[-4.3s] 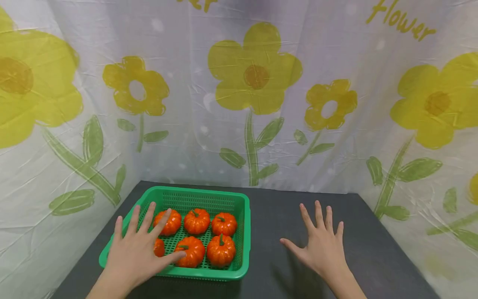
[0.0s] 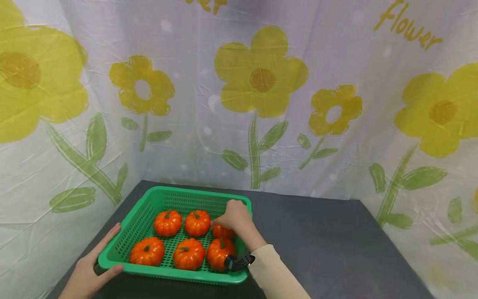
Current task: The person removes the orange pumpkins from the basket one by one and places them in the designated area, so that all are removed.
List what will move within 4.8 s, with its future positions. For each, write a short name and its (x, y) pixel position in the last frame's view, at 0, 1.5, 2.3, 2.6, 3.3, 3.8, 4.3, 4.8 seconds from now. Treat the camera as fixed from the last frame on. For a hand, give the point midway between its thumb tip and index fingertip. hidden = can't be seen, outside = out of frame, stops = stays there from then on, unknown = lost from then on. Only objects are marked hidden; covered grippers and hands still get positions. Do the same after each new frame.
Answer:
small orange pumpkin: (223, 228) (221, 228) (220, 222) (218, 218) (217, 215) (222, 210) (233, 211) (251, 215)
right hand: (214, 221) (219, 232) (218, 227) (214, 222) (214, 213) (220, 207) (230, 208) (249, 212)

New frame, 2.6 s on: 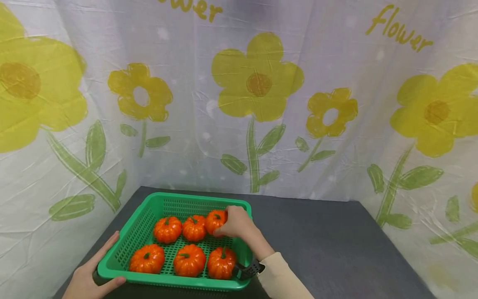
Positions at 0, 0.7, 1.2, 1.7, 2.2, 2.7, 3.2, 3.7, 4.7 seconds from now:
small orange pumpkin: (218, 222) (217, 219) (221, 214) (232, 214) (250, 218) (280, 221) (304, 228) (319, 231) (347, 236)
right hand: (214, 226) (214, 217) (220, 211) (229, 211) (249, 216) (278, 219) (301, 226) (317, 229) (346, 236)

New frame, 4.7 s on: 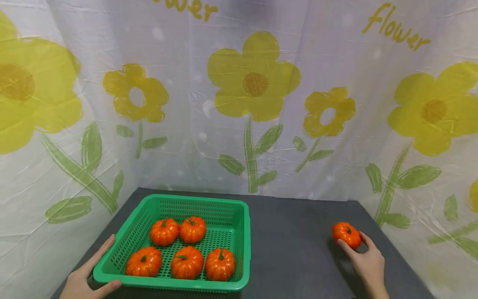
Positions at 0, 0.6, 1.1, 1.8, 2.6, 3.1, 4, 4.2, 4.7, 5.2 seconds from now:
right hand: (344, 235) (347, 237) (345, 238) (345, 238) (342, 228) (320, 220) (280, 208) (271, 206) (249, 201) (228, 194)

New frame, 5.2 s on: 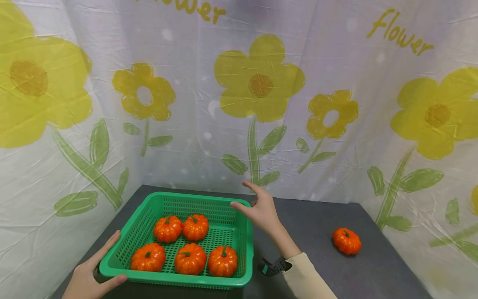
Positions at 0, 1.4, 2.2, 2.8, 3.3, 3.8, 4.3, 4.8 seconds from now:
small orange pumpkin: (196, 228) (196, 228) (196, 228) (194, 229) (194, 228) (193, 226) (193, 220) (194, 217)
right hand: (232, 192) (192, 198) (193, 218) (193, 225) (193, 226) (193, 224) (193, 218) (193, 215)

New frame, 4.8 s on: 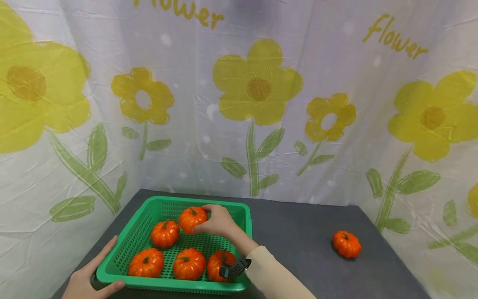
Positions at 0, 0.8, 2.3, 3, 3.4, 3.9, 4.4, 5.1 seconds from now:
small orange pumpkin: (193, 220) (198, 217) (243, 210) (269, 218) (287, 225) (300, 232) (311, 237) (316, 243)
right hand: (192, 218) (197, 216) (243, 209) (268, 218) (285, 224) (298, 231) (310, 237) (315, 243)

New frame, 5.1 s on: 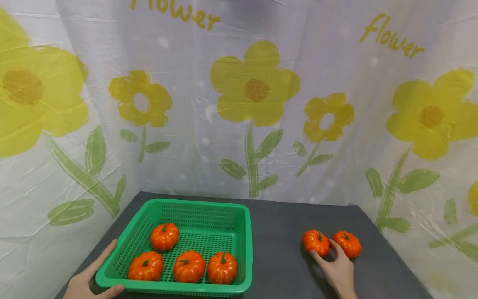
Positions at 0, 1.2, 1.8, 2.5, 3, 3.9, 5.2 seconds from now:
right hand: (315, 243) (323, 245) (322, 246) (322, 243) (322, 242) (320, 241) (279, 221)

